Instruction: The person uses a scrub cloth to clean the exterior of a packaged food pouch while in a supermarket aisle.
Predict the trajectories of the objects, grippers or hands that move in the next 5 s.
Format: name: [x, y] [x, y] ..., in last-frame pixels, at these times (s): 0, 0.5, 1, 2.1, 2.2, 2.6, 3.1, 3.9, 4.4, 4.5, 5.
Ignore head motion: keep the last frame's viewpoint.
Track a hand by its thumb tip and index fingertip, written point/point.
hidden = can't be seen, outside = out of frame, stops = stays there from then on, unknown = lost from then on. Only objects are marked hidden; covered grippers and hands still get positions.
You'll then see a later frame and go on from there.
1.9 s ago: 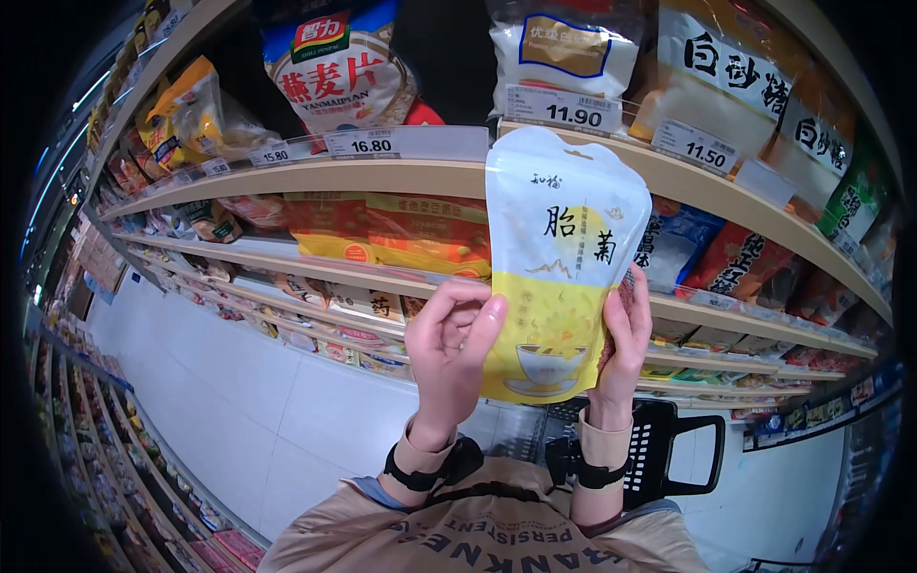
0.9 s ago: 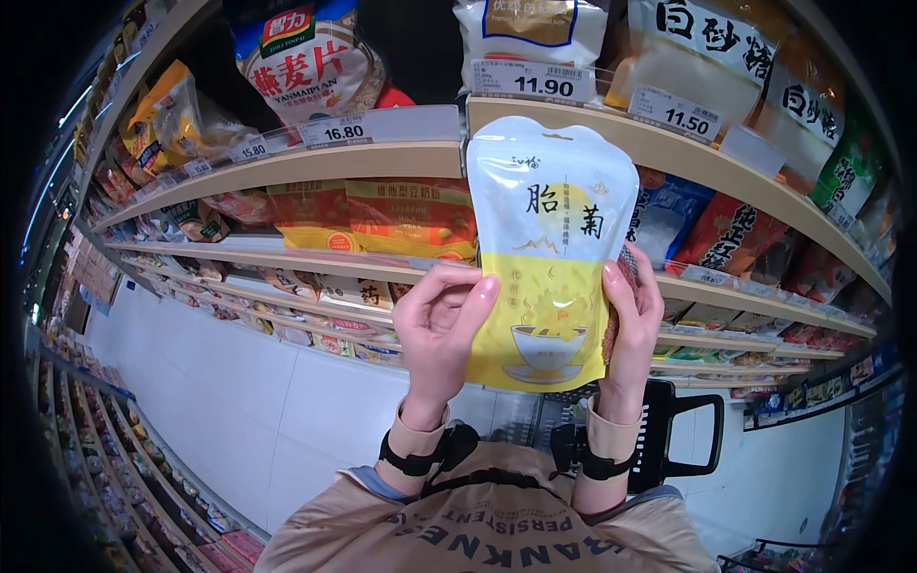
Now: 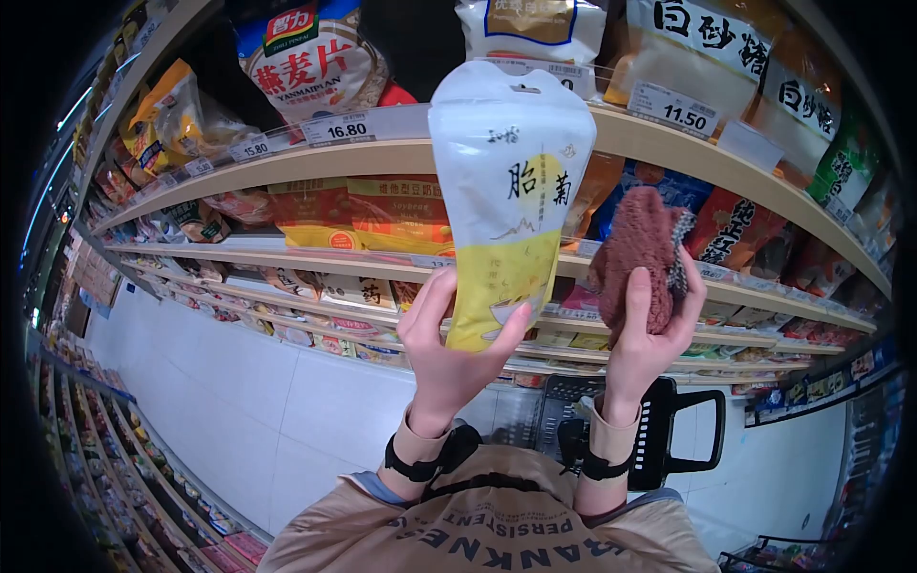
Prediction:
white and yellow tea pouch: [507, 222] [590, 233] [537, 259] [552, 272] [552, 271] [543, 275] [542, 280] [559, 273] [555, 267] stops
reddish-brown scrub cloth: [640, 261] hidden hidden hidden hidden hidden hidden hidden hidden [620, 305] [567, 262]
left hand: [516, 307]/[487, 268] [558, 375]/[567, 291] [507, 318]/[498, 281] [492, 298]/[512, 290] [490, 296]/[511, 290] [489, 298]/[512, 293] [485, 304]/[506, 296] [511, 309]/[521, 288] [542, 323]/[531, 273] [539, 323]/[529, 273] [545, 318]/[531, 272]
right hand: [640, 272]/[669, 247] [585, 274]/[618, 241] [558, 295]/[568, 246] [587, 292]/[583, 253] [588, 293]/[582, 254] [585, 292]/[577, 259] [581, 299]/[578, 261] [597, 294]/[593, 253] [613, 277]/[602, 252] [628, 277]/[620, 248] [551, 313]/[555, 261]

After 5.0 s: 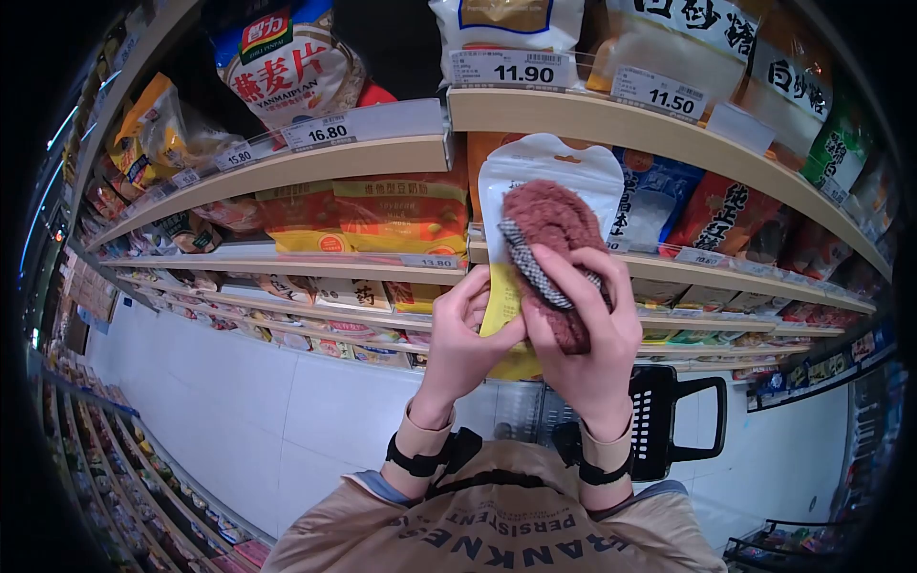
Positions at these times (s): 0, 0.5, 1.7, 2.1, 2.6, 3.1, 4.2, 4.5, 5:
reddish-brown scrub cloth: [555, 255] [575, 230] [634, 217] [513, 275] [607, 225] [625, 207] [579, 203] [636, 202] [537, 231]
left hand: [536, 313]/[519, 266] [541, 326]/[527, 287] [532, 321]/[522, 285] [534, 317]/[521, 282] [550, 317]/[536, 288] [535, 310]/[518, 288] [546, 332]/[537, 295] [532, 326]/[520, 292] [532, 331]/[519, 301]
right hand: [541, 308]/[541, 255] [573, 281]/[563, 226] [638, 262]/[635, 212] [533, 333]/[506, 294] [611, 268]/[600, 227] [626, 254]/[617, 211] [588, 264]/[573, 211] [637, 247]/[631, 202] [563, 289]/[542, 238]

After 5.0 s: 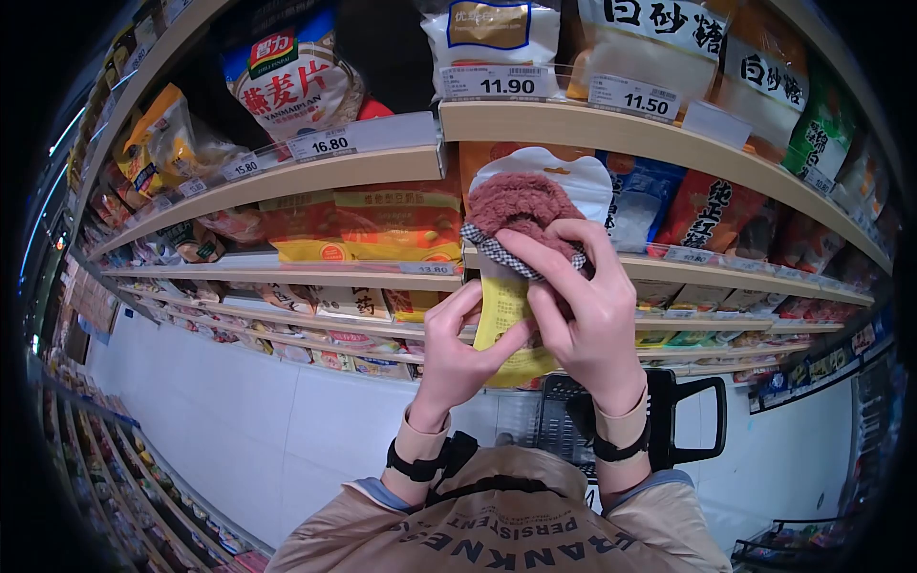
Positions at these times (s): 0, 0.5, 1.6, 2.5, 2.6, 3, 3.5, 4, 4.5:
white and yellow tea pouch: [527, 268] [523, 268] [493, 241] [527, 242] [547, 251] [541, 261] [510, 248] [536, 257] [549, 262]
reddish-brown scrub cloth: [523, 226] [538, 222] [557, 193] [568, 310] [580, 304] [552, 233] [556, 304] [534, 246] [616, 207]
left hand: [524, 324]/[511, 296] [522, 322]/[510, 296] [442, 264]/[474, 272] [481, 265]/[494, 283] [505, 272]/[504, 293] [499, 279]/[493, 297] [463, 268]/[465, 289] [497, 293]/[504, 283] [512, 287]/[507, 296]
right hand: [549, 280]/[526, 232] [542, 279]/[519, 241] [567, 250]/[544, 218] [598, 318]/[580, 305] [612, 294]/[596, 276] [569, 290]/[544, 254] [595, 301]/[573, 293] [550, 280]/[524, 238] [610, 237]/[620, 199]

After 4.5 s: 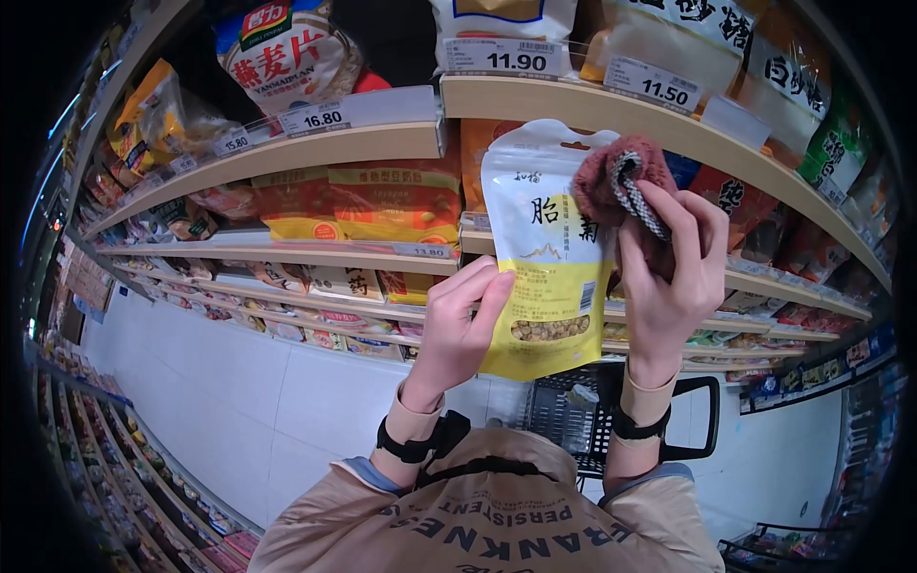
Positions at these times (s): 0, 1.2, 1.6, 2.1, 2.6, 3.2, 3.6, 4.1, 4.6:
white and yellow tea pouch: [549, 252] [470, 210] [516, 226] [516, 210] [481, 236] [499, 252] [520, 249] [508, 265] [505, 255]
reddish-brown scrub cloth: [626, 198] [519, 304] [604, 269] [566, 228] [563, 212] [556, 226] [488, 244] [550, 204] [538, 235]
left hand: [508, 278]/[503, 287] [411, 238]/[444, 237] [444, 247]/[478, 259] [517, 283]/[480, 209] [428, 258]/[492, 238] [484, 296]/[511, 265] [499, 307]/[507, 263] [505, 311]/[518, 289] [491, 278]/[518, 270]
right hand: [617, 230]/[632, 190] [588, 322]/[580, 289] [537, 279]/[564, 232] [514, 267]/[569, 224] [560, 267]/[565, 230] [571, 277]/[560, 245] [526, 297]/[500, 268] [574, 259]/[560, 222] [552, 277]/[539, 252]

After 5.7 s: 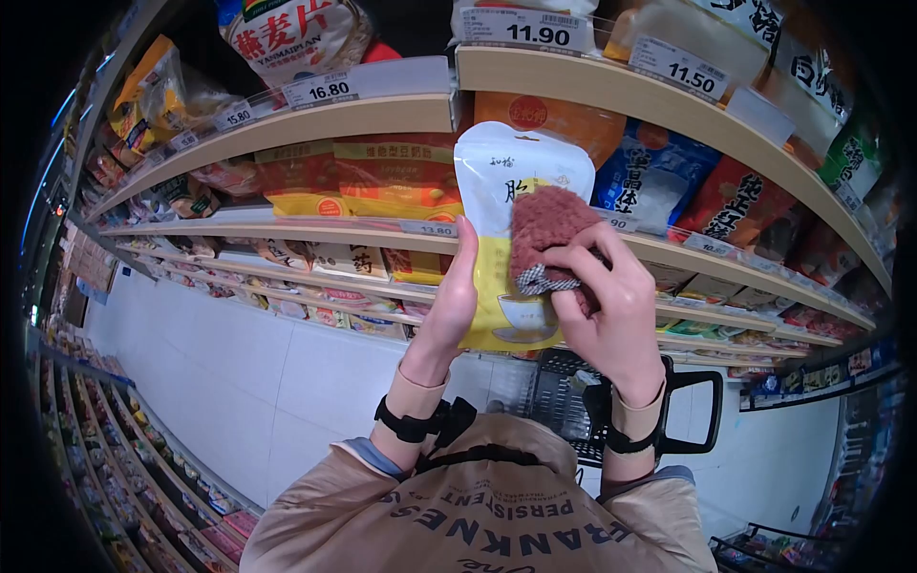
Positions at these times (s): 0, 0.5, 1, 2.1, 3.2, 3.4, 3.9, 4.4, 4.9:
white and yellow tea pouch: [516, 238] [499, 226] [520, 244] [512, 233] [535, 237] [552, 245] [538, 242] [523, 245] [527, 247]
reddish-brown scrub cloth: [553, 244] [537, 335] [593, 235] [502, 330] [598, 245] [598, 231] [595, 278] [517, 346] [599, 246]
left hand: [457, 217]/[531, 217] [431, 212]/[504, 199] [448, 223]/[525, 216] [439, 218]/[512, 215] [469, 217]/[535, 208] [486, 219]/[555, 219] [470, 220]/[543, 213] [451, 225]/[523, 219] [463, 222]/[533, 217]
right hand: [568, 291]/[552, 263] [564, 361]/[550, 355] [614, 248]/[618, 215] [536, 362]/[517, 348] [628, 264]/[627, 235] [613, 271]/[618, 233] [619, 295]/[616, 274] [555, 367]/[535, 358] [614, 285]/[613, 253]

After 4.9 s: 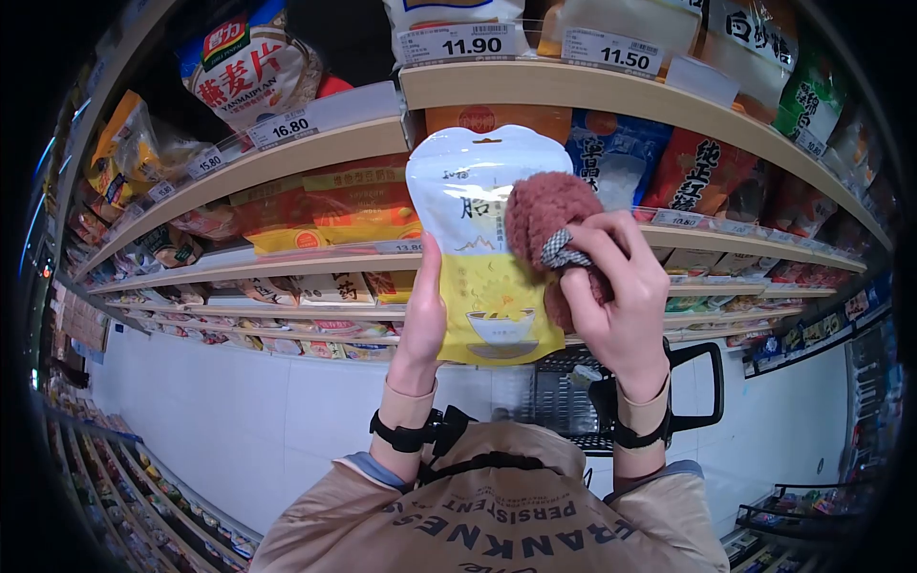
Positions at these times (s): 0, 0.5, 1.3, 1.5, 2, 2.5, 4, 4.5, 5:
white and yellow tea pouch: [491, 248] [436, 231] [360, 245] [366, 250] [375, 264] [374, 268] [368, 259] [365, 253] [357, 251]
reddish-brown scrub cloth: [555, 233] [417, 321] [351, 325] [388, 248] [390, 235] [342, 217] [387, 265] [396, 322] [383, 346]
left hand: [427, 234]/[494, 219] [364, 223]/[437, 205] [302, 238]/[364, 220] [310, 240]/[377, 230] [324, 256]/[384, 266] [387, 317]/[391, 284] [302, 247]/[375, 235] [305, 237]/[369, 224] [295, 241]/[356, 222]
right hand: [576, 268]/[568, 238] [450, 353]/[433, 336] [369, 343]/[364, 338] [406, 262]/[394, 238] [408, 246]/[402, 221] [370, 241]/[345, 206] [395, 273]/[391, 247] [401, 328]/[398, 319] [392, 353]/[391, 345]

